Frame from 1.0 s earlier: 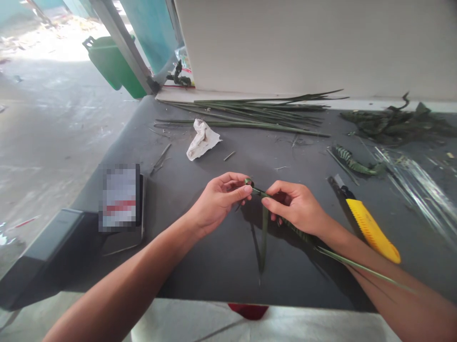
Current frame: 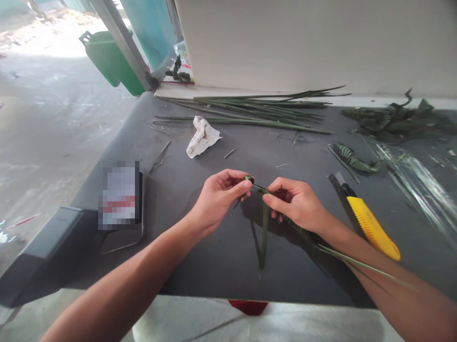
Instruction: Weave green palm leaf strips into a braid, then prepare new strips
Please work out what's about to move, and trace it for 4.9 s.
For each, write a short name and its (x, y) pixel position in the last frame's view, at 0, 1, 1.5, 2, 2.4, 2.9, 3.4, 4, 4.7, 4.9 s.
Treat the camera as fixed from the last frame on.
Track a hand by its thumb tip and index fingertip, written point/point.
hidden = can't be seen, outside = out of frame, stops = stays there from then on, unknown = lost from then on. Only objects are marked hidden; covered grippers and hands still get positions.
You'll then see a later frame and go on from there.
left hand: (257, 182)/(250, 180) (259, 189)/(249, 181) (259, 193)/(252, 175) (262, 196)/(249, 178) (262, 201)/(256, 184) (260, 201)/(258, 181) (258, 202)/(262, 178) (258, 196)/(259, 178) (258, 190)/(253, 189) (257, 189)/(252, 190)
right hand: (260, 199)/(268, 202) (259, 197)/(268, 200) (259, 197)/(269, 198) (261, 195)/(270, 197) (263, 191)/(270, 196) (263, 190)/(269, 195) (265, 186)/(267, 194) (264, 188)/(264, 195) (258, 201)/(261, 201) (257, 201)/(261, 201)

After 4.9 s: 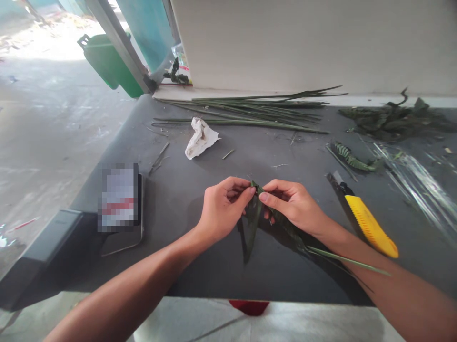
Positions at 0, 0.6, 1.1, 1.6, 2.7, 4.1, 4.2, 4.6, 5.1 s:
green palm leaf braid with long stem: (285, 224) (285, 224) (285, 224) (285, 225) (292, 223) (296, 223) (296, 224) (294, 221) (290, 221)
left hand: (255, 190)/(251, 190) (255, 189)/(250, 194) (255, 191)/(250, 195) (253, 194)/(253, 192) (260, 208)/(265, 182) (260, 204)/(268, 183) (260, 204)/(269, 183) (257, 200)/(258, 189) (266, 198)/(258, 202)
right hand: (256, 201)/(260, 201) (255, 202)/(257, 201) (255, 204)/(258, 202) (254, 204)/(258, 201) (262, 189)/(264, 198) (262, 186)/(267, 200) (264, 186)/(269, 200) (262, 187)/(265, 199) (259, 194)/(264, 196)

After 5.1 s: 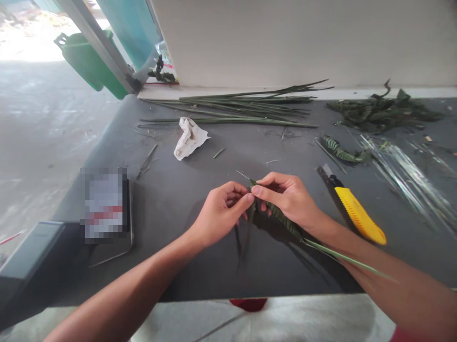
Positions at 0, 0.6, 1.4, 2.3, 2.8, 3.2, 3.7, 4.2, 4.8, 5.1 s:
left hand: (257, 196)/(250, 200) (256, 195)/(252, 205) (247, 197)/(249, 185) (254, 202)/(248, 195) (264, 198)/(259, 208) (257, 197)/(252, 205) (249, 196)/(248, 201) (246, 195)/(247, 197) (242, 192)/(242, 181) (243, 194)/(243, 188)
right hand: (250, 193)/(256, 194) (251, 194)/(247, 191) (252, 193)/(256, 193) (257, 184)/(260, 191) (251, 194)/(255, 194) (250, 194)/(253, 193) (249, 195)/(249, 194) (251, 193)/(250, 196) (249, 197)/(251, 201) (248, 201)/(251, 203)

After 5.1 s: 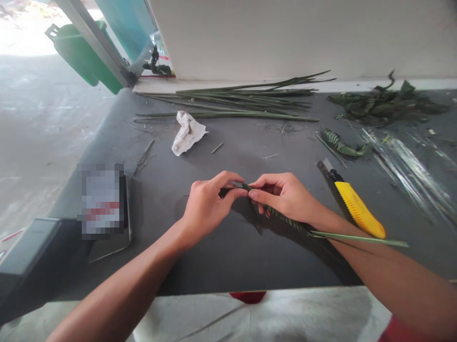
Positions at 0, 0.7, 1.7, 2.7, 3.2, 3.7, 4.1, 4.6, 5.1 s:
green palm leaf braid with long stem: (281, 218) (285, 218) (296, 208) (286, 214) stops
left hand: (241, 189)/(242, 184) (244, 188)/(246, 188) (229, 173)/(235, 171) (256, 189)/(244, 193) (248, 191)/(247, 187) (246, 189)/(243, 164) (243, 184)/(244, 172) (242, 181)/(237, 170) (243, 179)/(236, 170)
right hand: (246, 197)/(249, 198) (246, 202)/(250, 198) (261, 186)/(262, 190) (251, 195)/(250, 194) (251, 189)/(254, 189) stops

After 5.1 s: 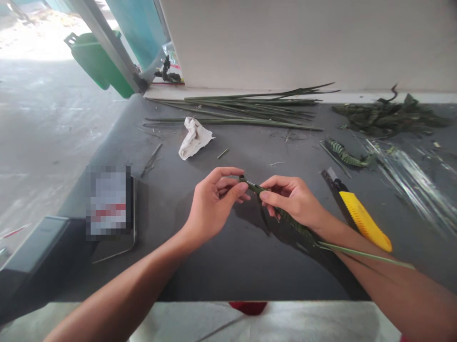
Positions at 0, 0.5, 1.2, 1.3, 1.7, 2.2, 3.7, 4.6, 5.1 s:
left hand: (249, 185)/(242, 175) (257, 190)/(247, 177) (260, 193)/(254, 180) (260, 193)/(253, 182) (264, 204)/(255, 181) (266, 211)/(253, 176) (265, 206)/(262, 178) (250, 196)/(251, 198) (251, 195)/(251, 201)
right hand: (256, 197)/(260, 195) (255, 194)/(257, 196) (256, 196)/(257, 201) (255, 195)/(258, 200) (259, 183)/(259, 190) (258, 183)/(258, 190) (257, 185)/(260, 196) (264, 186)/(268, 190) (262, 189)/(268, 195)

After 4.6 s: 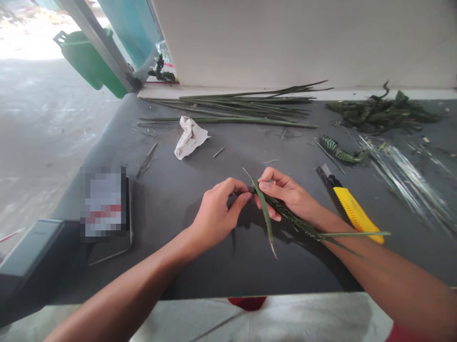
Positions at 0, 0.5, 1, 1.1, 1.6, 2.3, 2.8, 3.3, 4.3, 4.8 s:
left hand: (246, 194)/(246, 197) (246, 193)/(247, 199) (245, 192)/(246, 198) (245, 193)/(245, 199) (247, 197)/(248, 204) (247, 204)/(246, 208) (245, 193)/(239, 199) (240, 179)/(234, 186) (241, 182)/(230, 195) (249, 207)/(233, 207)
right hand: (259, 184)/(263, 188) (256, 186)/(263, 193) (255, 187)/(264, 193) (255, 187)/(263, 194) (253, 192)/(259, 198) (248, 205)/(243, 207) (249, 199)/(252, 202) (251, 194)/(255, 199) stops

